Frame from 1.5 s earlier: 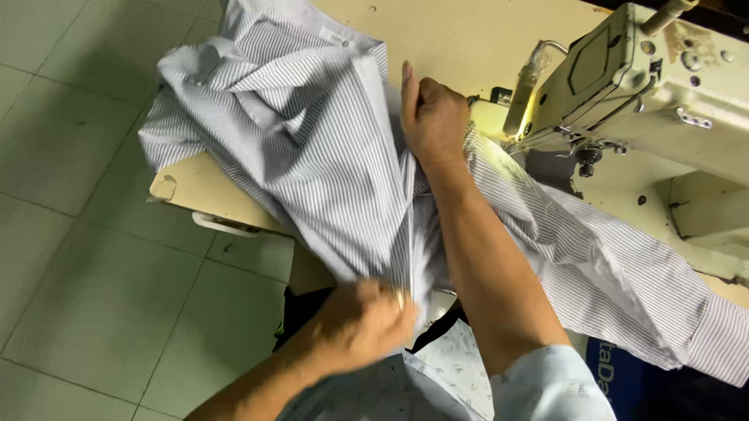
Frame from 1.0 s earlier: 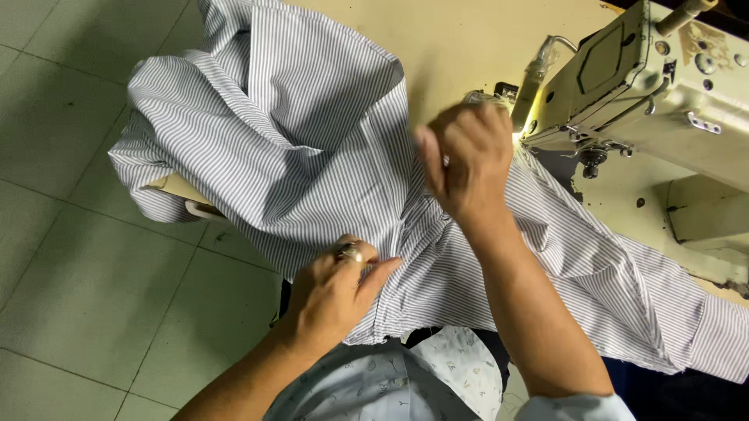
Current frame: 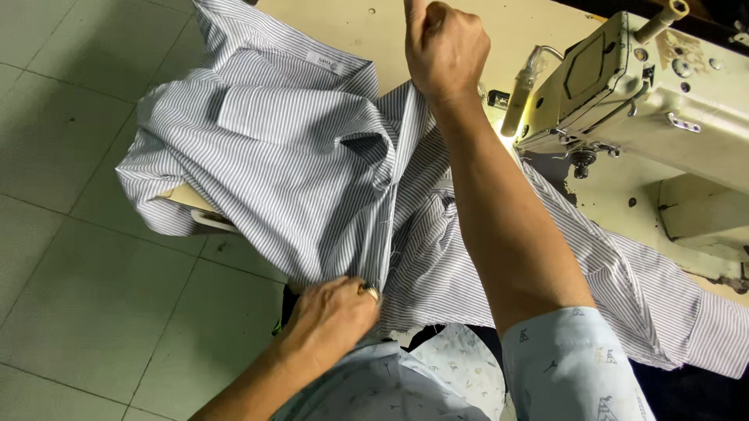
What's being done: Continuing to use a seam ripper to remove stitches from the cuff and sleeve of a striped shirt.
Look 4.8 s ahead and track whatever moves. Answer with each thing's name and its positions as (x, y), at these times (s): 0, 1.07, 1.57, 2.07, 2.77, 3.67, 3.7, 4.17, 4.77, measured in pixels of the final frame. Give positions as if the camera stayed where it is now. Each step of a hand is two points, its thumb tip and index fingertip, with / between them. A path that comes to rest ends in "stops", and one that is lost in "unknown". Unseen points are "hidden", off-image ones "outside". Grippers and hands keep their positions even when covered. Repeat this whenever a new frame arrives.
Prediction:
striped shirt: (345, 187) (409, 193) (394, 176) (386, 121) (339, 139) (325, 155) (328, 155) (334, 151) (336, 150)
black thread snips: hidden hidden hidden (717, 267) (634, 238) (532, 210) (538, 209) (538, 232) (538, 224)
left hand: (360, 313)/(355, 322) (274, 29)/(257, 57) unknown
right hand: outside/(426, 45) (518, 275)/(592, 214) (551, 269)/(548, 264) (426, 70)/(453, 18) (626, 243)/(631, 241) (455, 227)/(453, 207) (455, 230)/(455, 210) (465, 259)/(470, 216) (450, 239)/(458, 227)

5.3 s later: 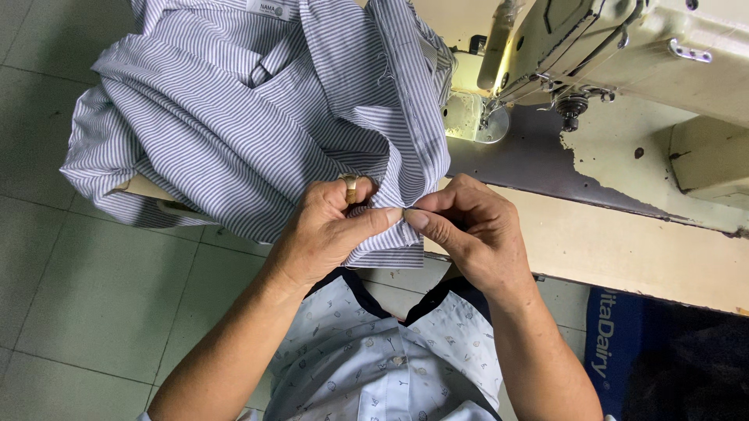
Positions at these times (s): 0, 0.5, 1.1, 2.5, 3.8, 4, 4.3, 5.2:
black thread snips: hidden hidden hidden (458, 119) (468, 212) (466, 213) (465, 213) (473, 220)
left hand: (395, 213)/(376, 221) (400, 208)/(372, 220) (396, 214)/(365, 226) (390, 190)/(388, 188) (397, 201)/(392, 197) (399, 202)/(395, 200) (393, 203)/(397, 211) (397, 204)/(389, 205)
right hand: (409, 214)/(414, 208) (417, 213)/(414, 217) (410, 220)/(413, 217) (411, 104)/(434, 151) (410, 208)/(424, 192) (411, 205)/(424, 192) (406, 206)/(418, 195) (418, 216)/(421, 212)

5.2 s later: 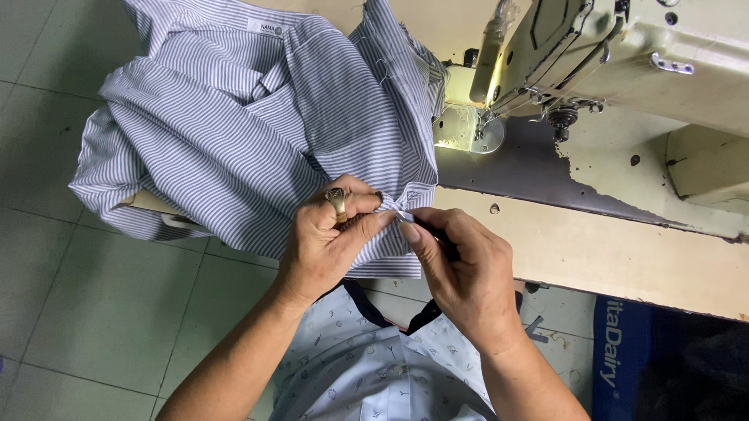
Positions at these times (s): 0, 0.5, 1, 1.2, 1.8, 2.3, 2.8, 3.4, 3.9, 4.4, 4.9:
black thread snips: (437, 235) (439, 233) hidden hidden hidden (450, 185) (446, 195) (450, 235) (451, 234) (452, 236) (437, 224)
left hand: (391, 214)/(383, 216) (390, 219)/(387, 219) (391, 222)/(390, 223) (389, 218)/(383, 219) (376, 215)/(386, 207) (393, 224)/(389, 212) (409, 223)/(404, 215) (401, 216)/(400, 210) (396, 216)/(398, 210) (398, 220)/(404, 216) (389, 223)/(391, 220)
right hand: (410, 226)/(415, 222) (404, 222)/(407, 222) (413, 211)/(411, 236) (417, 217)/(409, 226) (403, 211)/(403, 215) (411, 188)/(406, 190) (411, 190)/(422, 168) (414, 225)/(423, 213) (416, 226)/(421, 213) (416, 223)/(420, 216) (412, 224)/(412, 236)

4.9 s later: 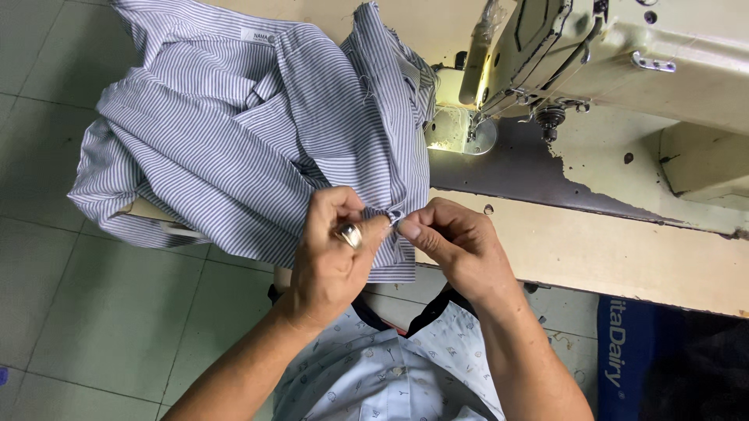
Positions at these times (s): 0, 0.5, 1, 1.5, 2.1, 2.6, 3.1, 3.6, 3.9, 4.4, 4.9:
black thread snips: (430, 223) (417, 213) (430, 155) (431, 171) (444, 232) (442, 224) (470, 182) (434, 173) (438, 166) (451, 230) (440, 232)
left hand: (383, 223)/(385, 221) (368, 223)/(367, 230) (380, 213)/(378, 214) (382, 212)/(387, 212) (389, 213)/(394, 213) (390, 216)/(397, 215) (380, 200)/(378, 199) (387, 214)/(391, 215) (375, 198)/(376, 190) (381, 204)/(384, 194) (377, 212)/(394, 199)
right hand: (406, 224)/(406, 235) (372, 206)/(400, 222) (387, 150)/(408, 188) (397, 172)/(403, 183) (406, 222)/(416, 206) (403, 217)/(411, 209) (448, 196)/(442, 173) (404, 157)/(424, 190) (401, 151)/(421, 194) (422, 223)/(426, 191) (404, 225)/(417, 207)

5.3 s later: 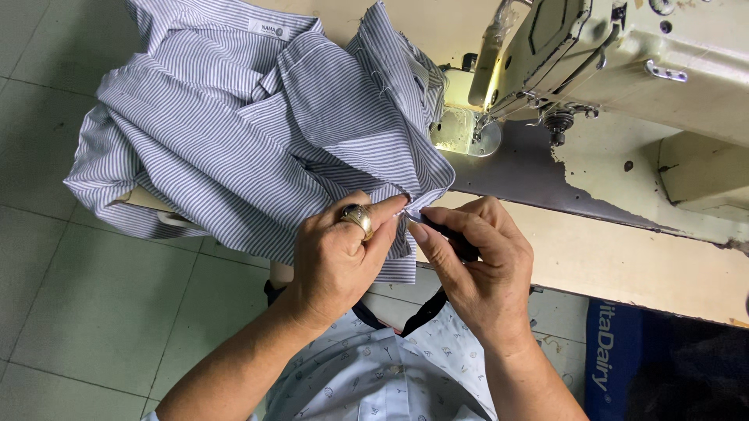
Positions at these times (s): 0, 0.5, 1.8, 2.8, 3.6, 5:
black thread snips: (452, 236) (454, 231) (445, 228) (479, 210) (419, 182) (459, 229)
left hand: (386, 210)/(404, 200) (389, 216)/(407, 207) (383, 216)/(394, 205) (405, 222)/(410, 201) (422, 215)/(427, 208) (410, 217)/(417, 214)
right hand: (416, 224)/(426, 210) (414, 220)/(422, 219) (414, 214)/(407, 209) (447, 181)/(465, 205) (388, 197)/(394, 194) (427, 218)/(433, 208)

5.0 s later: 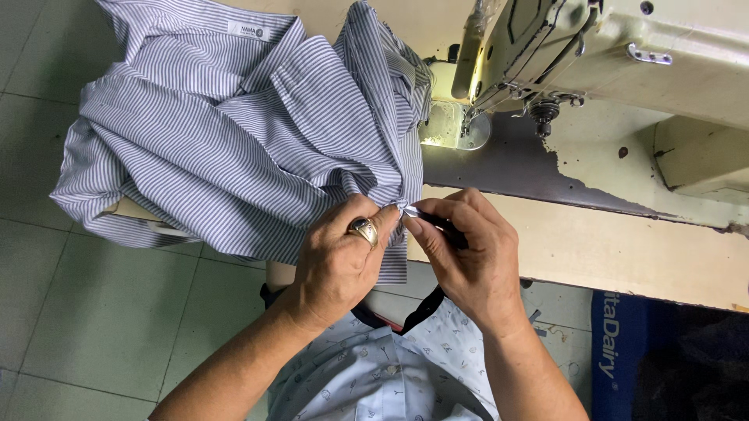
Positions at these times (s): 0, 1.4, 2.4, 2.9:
left hand: (393, 217)/(399, 213) (393, 224)/(400, 226) (374, 219)/(376, 218) (382, 217)/(381, 212)
right hand: (409, 217)/(415, 206) (420, 210)/(413, 224) (399, 207)/(387, 205) (436, 213)/(422, 208)

